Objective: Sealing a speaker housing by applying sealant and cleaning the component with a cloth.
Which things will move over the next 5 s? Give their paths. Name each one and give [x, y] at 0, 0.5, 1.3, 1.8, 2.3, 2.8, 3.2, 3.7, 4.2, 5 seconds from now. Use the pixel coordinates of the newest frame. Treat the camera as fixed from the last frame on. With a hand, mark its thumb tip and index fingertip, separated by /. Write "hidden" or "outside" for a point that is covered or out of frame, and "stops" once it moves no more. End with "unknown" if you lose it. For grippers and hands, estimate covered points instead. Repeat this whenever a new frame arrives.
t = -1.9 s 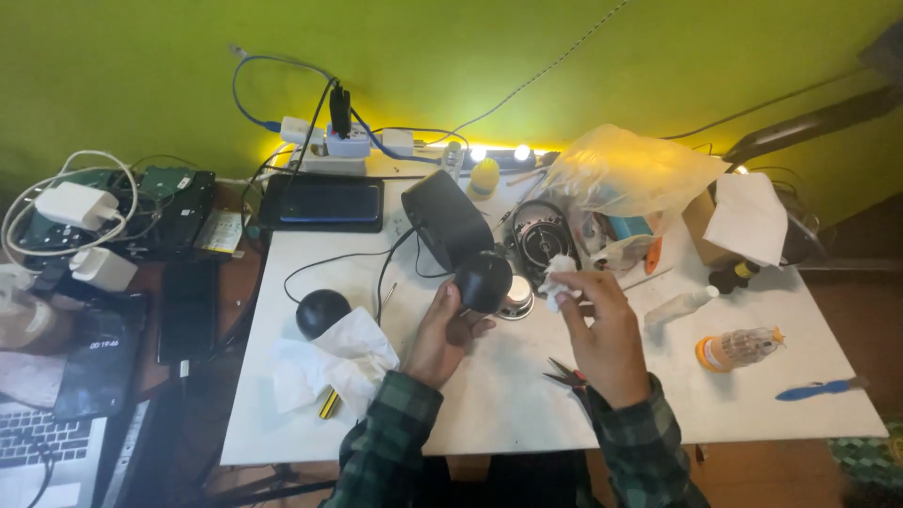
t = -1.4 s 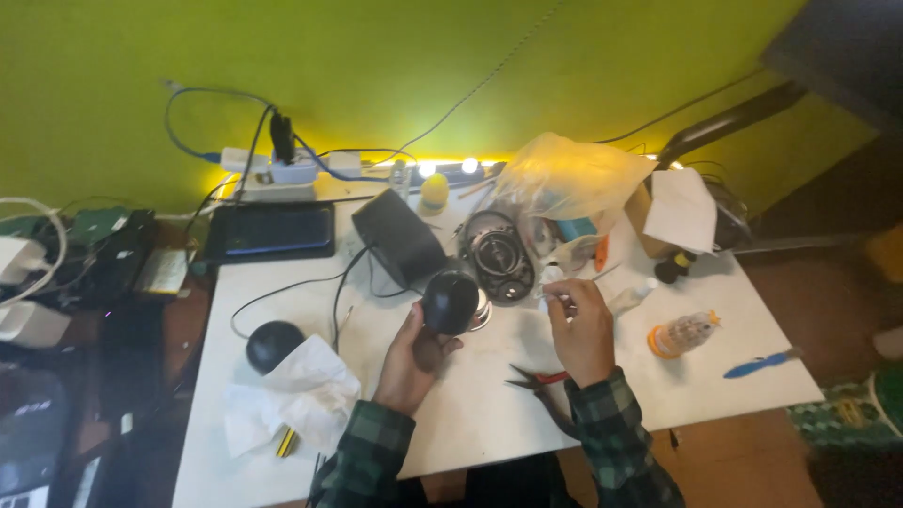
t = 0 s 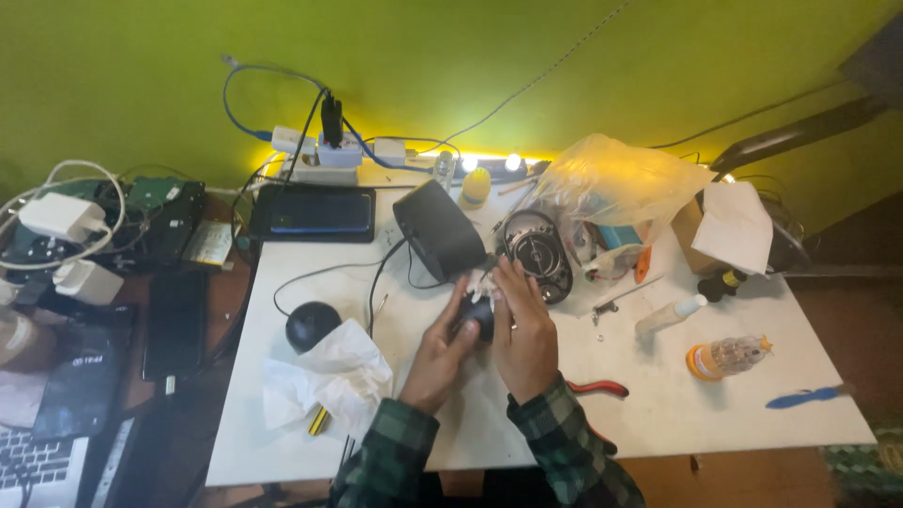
round black speaker housing: [476, 310] [468, 314] [506, 323] [472, 300] [495, 321] [460, 309] [446, 313] [456, 305] [448, 308] [454, 312]
small crumpled tissue wad: [484, 286] [478, 301] [496, 292] [489, 293] [488, 296] [480, 308] [450, 301] [488, 310] [466, 303] [489, 338]
left hand: [479, 321]/[466, 277] [487, 329]/[466, 283] [506, 346]/[504, 310] [482, 326]/[447, 284] [504, 353]/[493, 305] [436, 315]/[449, 286] [452, 322]/[444, 281] [424, 299]/[457, 289] [430, 299]/[444, 272] [425, 300]/[456, 290]
right hand: [499, 296]/[493, 267] [494, 320]/[480, 294] [513, 290]/[501, 287] [501, 308]/[491, 290] [503, 297]/[495, 290] [494, 317]/[486, 299] [425, 348]/[458, 298] [507, 322]/[496, 291] [472, 320]/[469, 287] [513, 342]/[496, 343]

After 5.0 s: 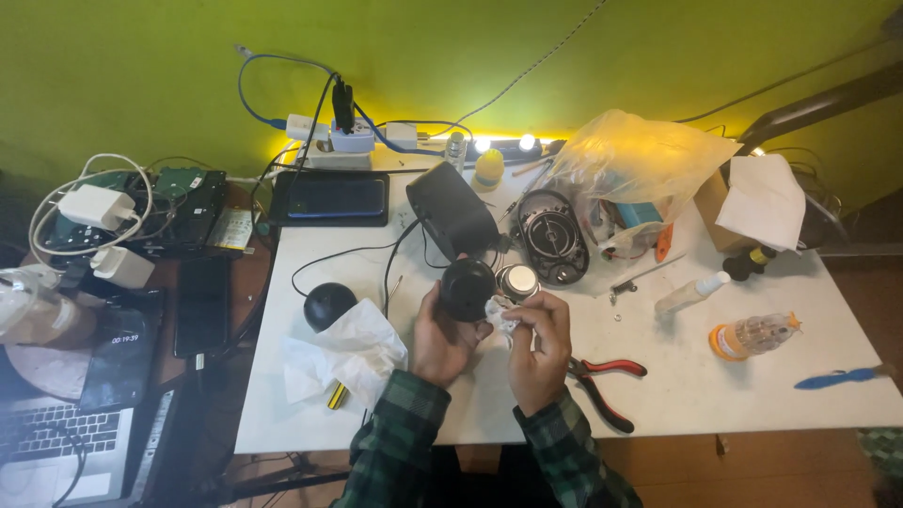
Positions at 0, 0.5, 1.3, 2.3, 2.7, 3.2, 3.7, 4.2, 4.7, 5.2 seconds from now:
round black speaker housing: [467, 289] [473, 308] [475, 315] [464, 321] [455, 314] [461, 312] [467, 315] [469, 321] [462, 312] [459, 310]
small crumpled tissue wad: [501, 315] [506, 304] [502, 304] [491, 306] [484, 340] [461, 327] [468, 339] [508, 307] [471, 342] [472, 334]
left hand: [437, 278]/[468, 267] [447, 293]/[482, 264] [455, 299]/[464, 268] [439, 297]/[458, 260] [434, 294]/[462, 267] [436, 293]/[460, 270] [444, 290]/[463, 267] [448, 297]/[466, 267] [441, 291]/[466, 269] [441, 290]/[465, 270]
right hand: [526, 318]/[508, 320] [510, 323]/[511, 286] [510, 314]/[503, 294] [501, 319]/[491, 305] [489, 353]/[485, 343] [462, 345]/[454, 334] [479, 350]/[468, 347] [518, 316]/[511, 297] [489, 347]/[480, 341] [478, 343]/[466, 336]

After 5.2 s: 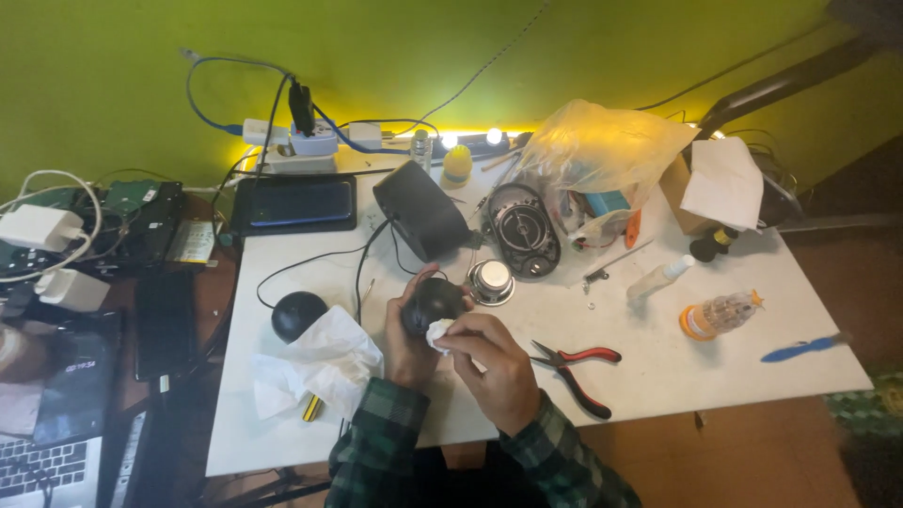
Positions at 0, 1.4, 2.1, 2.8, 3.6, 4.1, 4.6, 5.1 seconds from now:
round black speaker housing: [432, 309] [455, 287] [428, 278] [436, 290] [445, 277] [486, 278] [467, 299] [441, 294]
small crumpled tissue wad: [440, 334] [655, 235] stops
large white tissue sheet: [317, 365] [333, 349] [468, 316] [477, 282] [453, 300] [471, 299] [470, 316] [463, 298]
left hand: [411, 291]/[435, 268] [407, 286]/[434, 280] [392, 281]/[446, 272] [401, 282]/[433, 272] [423, 290]/[413, 250] [437, 292]/[451, 287] [433, 295]/[444, 265] [409, 284]/[434, 281]
right hand: [451, 342]/[437, 336] [375, 363]/[363, 334] [504, 307]/[508, 290] [462, 321]/[454, 299] [430, 291]/[479, 253] [522, 257]/[494, 245] [496, 266]/[479, 248] [453, 296]/[472, 274]

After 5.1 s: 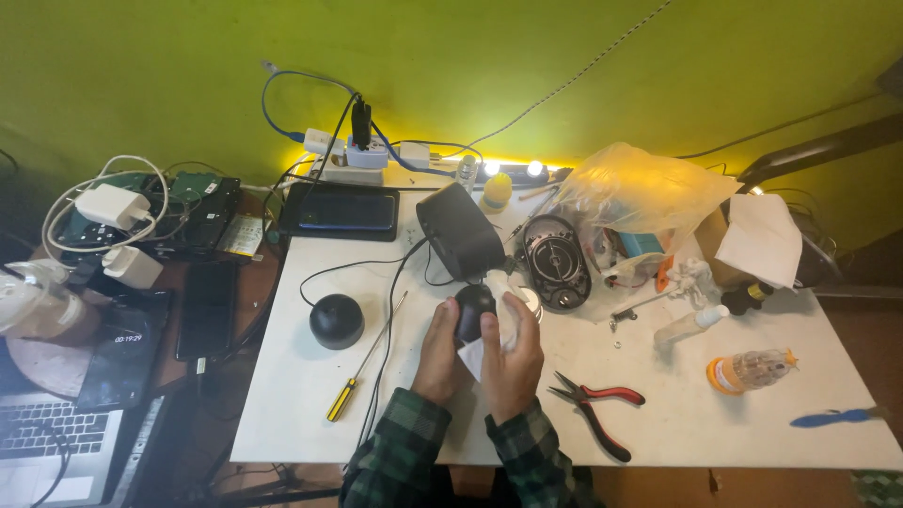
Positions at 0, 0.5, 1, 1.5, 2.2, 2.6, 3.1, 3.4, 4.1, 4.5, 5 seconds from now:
round black speaker housing: [474, 312] [451, 311] [426, 317] [421, 317] [422, 316] [419, 318] [422, 317] [402, 300] [418, 296] stops
large white tissue sheet: [492, 319] [473, 320] [565, 268] [492, 226] [500, 240] [503, 241] [507, 250] [498, 248] [463, 244] [468, 243] [470, 254]
black oblong speaker enclosure: [460, 231] [460, 231] [460, 231] [460, 231] [460, 231] [460, 231] [460, 231] [460, 231] [441, 219] stops
left hand: [444, 298]/[467, 298] [416, 297]/[464, 290] [383, 301]/[428, 293] [376, 304]/[428, 292] [381, 300]/[434, 293] [380, 301]/[430, 292] [382, 301]/[427, 291] [374, 285]/[409, 268] [393, 272]/[432, 262] stops
right hand: [487, 315]/[507, 296] [482, 358]/[473, 337] [607, 290]/[617, 255] [439, 251]/[453, 214] [435, 274]/[479, 231] [442, 268]/[481, 231] [476, 273]/[476, 255] [505, 242]/[511, 221] [448, 231]/[466, 238] [460, 225]/[468, 231] [447, 266]/[465, 232]

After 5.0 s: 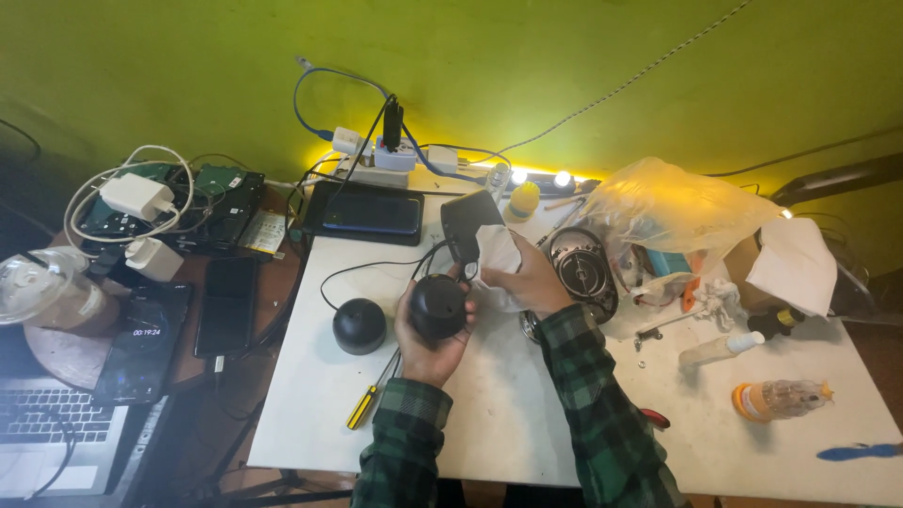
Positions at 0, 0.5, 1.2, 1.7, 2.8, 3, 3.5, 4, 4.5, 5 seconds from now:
round black speaker housing: [437, 306] [436, 309] [454, 318] [466, 317] [552, 324] [535, 314] [473, 312] [491, 327] [498, 327] [499, 327]
large white tissue sheet: [497, 264] [506, 283] [536, 342] [479, 373] [561, 409] stops
small clear spray bottle with white top: [721, 349] [721, 349] [721, 349] [721, 349] [732, 351] [744, 347] [624, 399] [535, 376] stops
left hand: [413, 282]/[459, 270] [410, 284]/[452, 265] [425, 291]/[457, 298] [434, 296]/[475, 312] [525, 309]/[568, 315] [506, 299]/[547, 303] [441, 302]/[485, 299] [476, 328]/[495, 305] [486, 331]/[492, 298] [473, 324]/[492, 294]
right hand: [474, 276]/[492, 241] [503, 281]/[515, 240] [552, 321]/[556, 301] [481, 378]/[494, 320] [713, 345]/[780, 338] [743, 350]/[784, 335] [652, 388]/[644, 333] [517, 378]/[536, 336] [521, 372]/[542, 334] [518, 373]/[533, 344]

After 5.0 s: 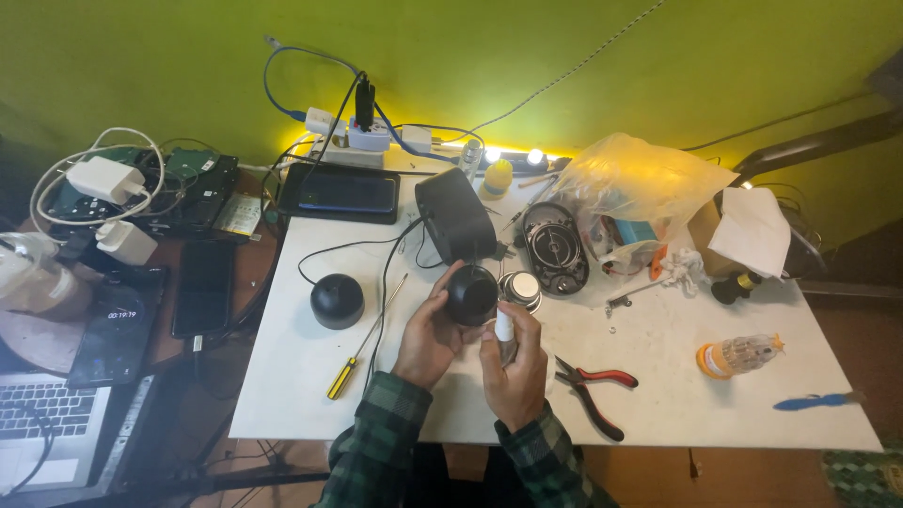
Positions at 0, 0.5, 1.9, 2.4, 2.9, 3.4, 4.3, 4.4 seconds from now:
small clear spray bottle with white top: [505, 341] [507, 343] [504, 356] [519, 345] [528, 337] [604, 298] [595, 297] [595, 297]
left hand: [446, 290]/[464, 263] [447, 290]/[464, 270] [446, 287]/[465, 270] [444, 285]/[469, 270] [440, 285]/[466, 271] [451, 280]/[483, 279] [444, 272]/[484, 270] [439, 273]/[480, 272]
right hand: [490, 335]/[503, 307] [491, 336]/[506, 310] [487, 347]/[501, 326] [501, 337]/[520, 313] [509, 326]/[533, 300] [579, 296]/[620, 278] [542, 341]/[557, 324] [523, 356]/[554, 316]

